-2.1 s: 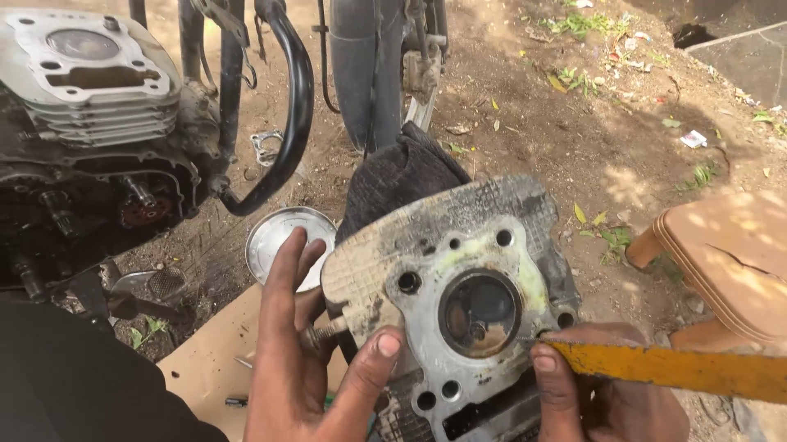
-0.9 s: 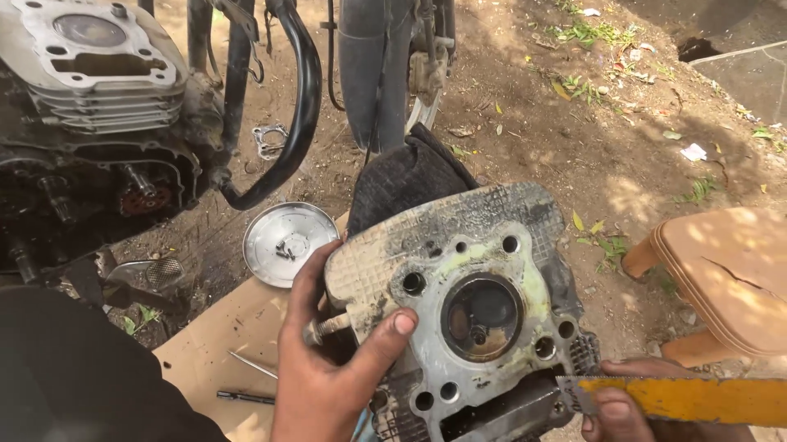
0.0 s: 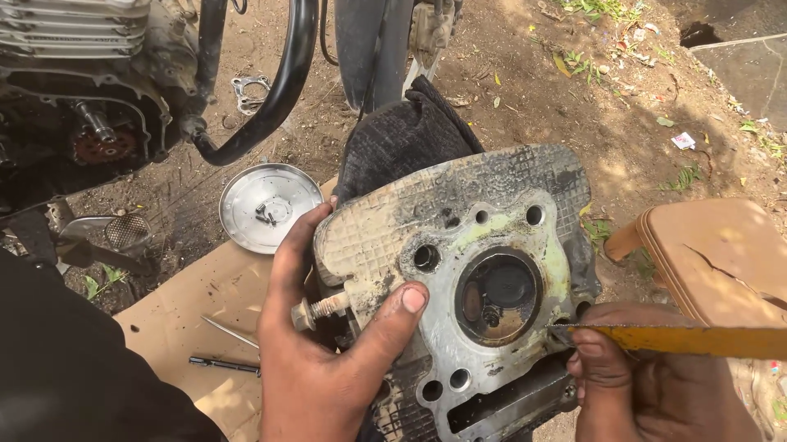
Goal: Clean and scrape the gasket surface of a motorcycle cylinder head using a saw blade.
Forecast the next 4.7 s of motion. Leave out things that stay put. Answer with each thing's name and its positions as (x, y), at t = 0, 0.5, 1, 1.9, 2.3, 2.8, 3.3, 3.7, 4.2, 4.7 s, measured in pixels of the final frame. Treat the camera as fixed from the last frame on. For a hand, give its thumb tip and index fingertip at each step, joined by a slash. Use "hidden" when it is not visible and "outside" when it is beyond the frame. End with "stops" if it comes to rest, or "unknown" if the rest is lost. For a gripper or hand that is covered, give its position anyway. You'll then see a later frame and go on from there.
yellow saw blade: (676, 340) (679, 329) (697, 338) (674, 342) (674, 360) (677, 335) (663, 353) (667, 337) (675, 344) (689, 355)
right hand: (592, 328)/(613, 321) (584, 320)/(594, 316) (581, 311)/(592, 307) (584, 322)/(592, 316) (583, 336)/(593, 338) (589, 318)/(605, 305) (574, 345)/(580, 336) (582, 321)/(591, 315) (581, 335)/(587, 331) (586, 335)/(592, 332)

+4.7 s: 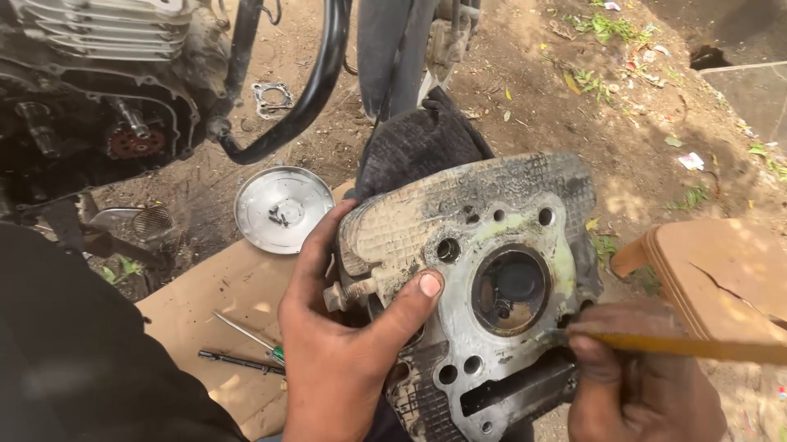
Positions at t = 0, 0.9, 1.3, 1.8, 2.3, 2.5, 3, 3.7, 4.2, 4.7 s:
yellow saw blade: (682, 346) (676, 340) (678, 346) (675, 335) (670, 327) (653, 358) (656, 348) (655, 355) (663, 334) (669, 318)
right hand: (586, 327)/(592, 324) (597, 320)/(602, 315) (586, 330)/(589, 327) (581, 315)/(584, 310) (589, 312)/(597, 304) (562, 339)/(569, 344) (569, 326)/(577, 324) (561, 339)/(573, 336) (580, 322)/(583, 330) (574, 306)/(578, 306)

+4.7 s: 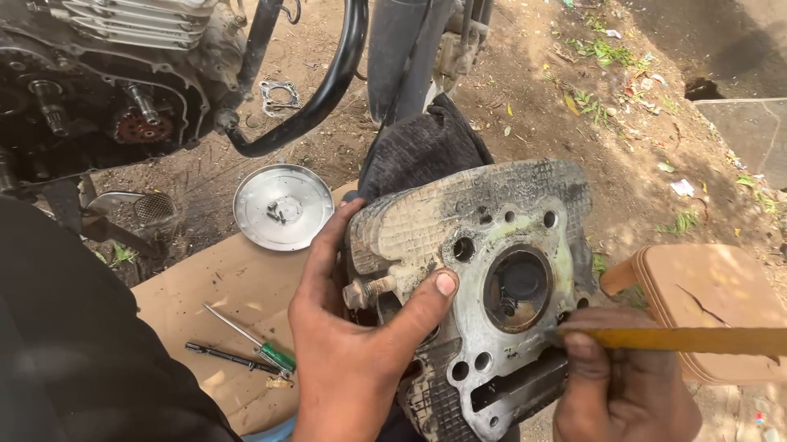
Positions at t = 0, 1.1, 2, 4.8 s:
motorcycle cylinder head: (480, 290) (523, 335) (543, 378) hidden
yellow saw blade: (676, 339) outside outside hidden
left hand: (445, 282)/(372, 207) (471, 317)/(399, 232) (503, 407)/(404, 277) unknown
right hand: (582, 322)/(585, 323) (624, 396)/(631, 386) outside/(655, 436) unknown

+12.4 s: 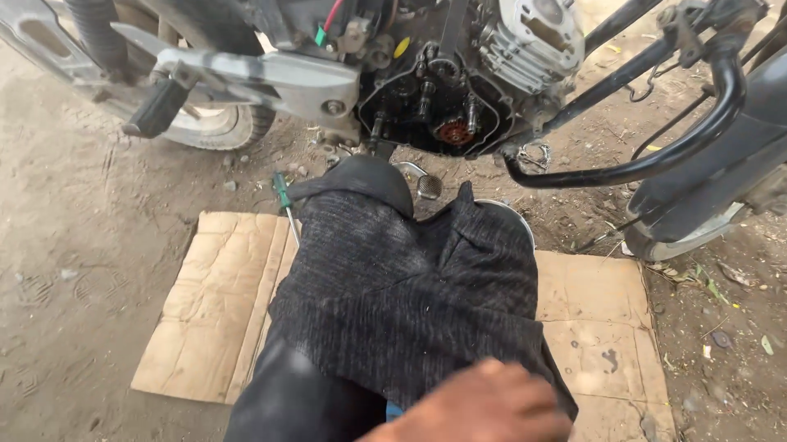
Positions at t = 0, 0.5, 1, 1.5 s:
motorcycle cylinder head: hidden hidden (437, 317) (369, 299)
yellow saw blade: hidden hidden (570, 354) (556, 371)
dark grey cloth: (418, 301) (398, 298) stops
left hand: (533, 434)/(547, 417) (317, 232)/(299, 192) (298, 319)/(326, 268) (273, 296)/(269, 266)

